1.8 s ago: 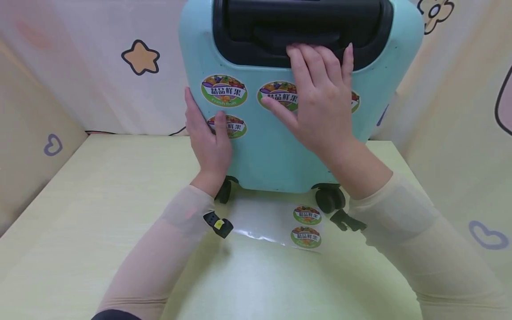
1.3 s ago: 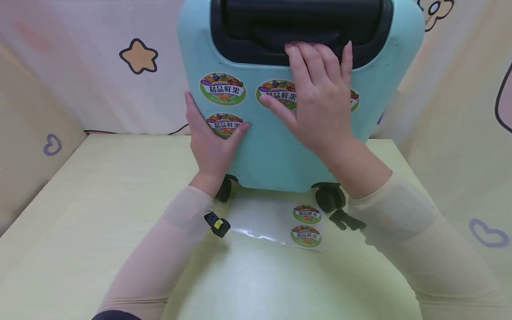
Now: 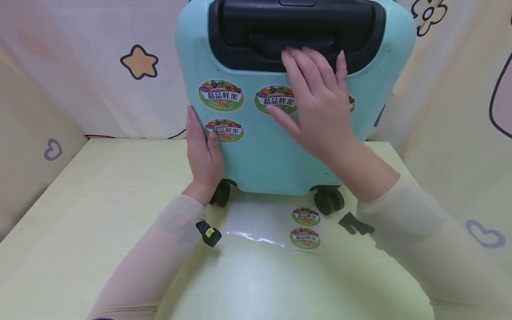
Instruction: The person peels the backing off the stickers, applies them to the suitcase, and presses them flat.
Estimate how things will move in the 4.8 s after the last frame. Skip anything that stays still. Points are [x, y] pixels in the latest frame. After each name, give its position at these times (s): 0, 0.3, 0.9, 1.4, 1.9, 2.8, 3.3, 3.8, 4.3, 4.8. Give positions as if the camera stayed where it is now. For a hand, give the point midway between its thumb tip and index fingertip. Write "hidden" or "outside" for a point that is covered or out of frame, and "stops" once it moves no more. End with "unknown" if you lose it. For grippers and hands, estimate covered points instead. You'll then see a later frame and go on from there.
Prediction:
oval fruit sticker: [305, 238] [305, 238] [294, 241] [287, 229] [290, 230] [304, 216] [294, 198] [279, 184] [273, 142] [274, 138]
oval fruit sticker: [306, 216] [306, 216] [295, 220] [284, 214] [283, 215] [287, 208] stops
white sticker backing sheet: [274, 223] [274, 223] [266, 227] [258, 216] [259, 215] [271, 220] [264, 219] stops
left hand: [209, 123] [201, 123] [250, 193] [281, 227] [285, 224] [285, 233] [281, 206] [265, 181] [219, 121] [228, 120]
right hand: [275, 92] [286, 195] [298, 238] [287, 229] [285, 227] [309, 204] [302, 197] [293, 178] [289, 145] [290, 143]

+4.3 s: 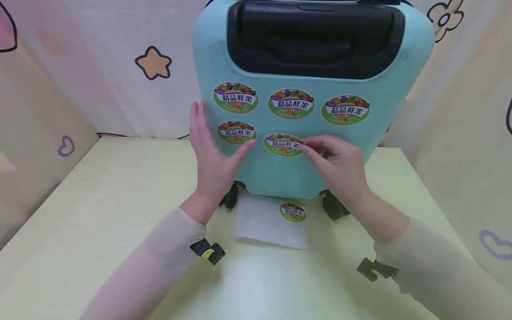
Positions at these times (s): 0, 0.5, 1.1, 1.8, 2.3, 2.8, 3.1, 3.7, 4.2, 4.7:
left hand: [232, 122] [241, 121] [241, 121] [264, 124] [291, 149] [304, 164] [302, 151] [297, 148] [289, 155] [279, 190]
right hand: [301, 148] [301, 146] [309, 133] [306, 80] stops

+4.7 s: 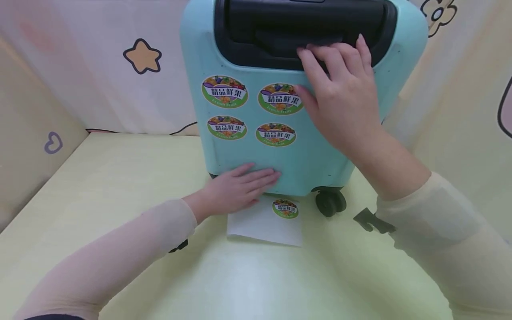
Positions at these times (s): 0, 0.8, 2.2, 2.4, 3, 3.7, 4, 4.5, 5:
oval fruit sticker: [286, 209] [282, 218] [298, 217] [304, 212] [299, 194] [311, 176] [317, 160] [326, 144] [325, 142]
white sticker backing sheet: [265, 220] [263, 230] [263, 239] stops
left hand: [271, 186] [271, 209] [269, 210] [267, 209] [300, 198] [296, 179] [297, 159] [317, 80] [326, 94]
right hand: [298, 74] [291, 221] [308, 211] [316, 206] [313, 195] [320, 171] [334, 161] [343, 146] [340, 146]

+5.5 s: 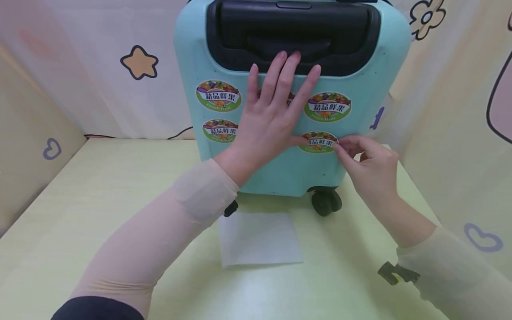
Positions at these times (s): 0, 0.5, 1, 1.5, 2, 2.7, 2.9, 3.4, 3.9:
left hand: [316, 114] [313, 107] [312, 97] [312, 94] stops
right hand: [334, 147] [335, 144] [299, 167] [317, 161] [305, 164] [318, 154] [312, 158] [300, 154] [323, 155]

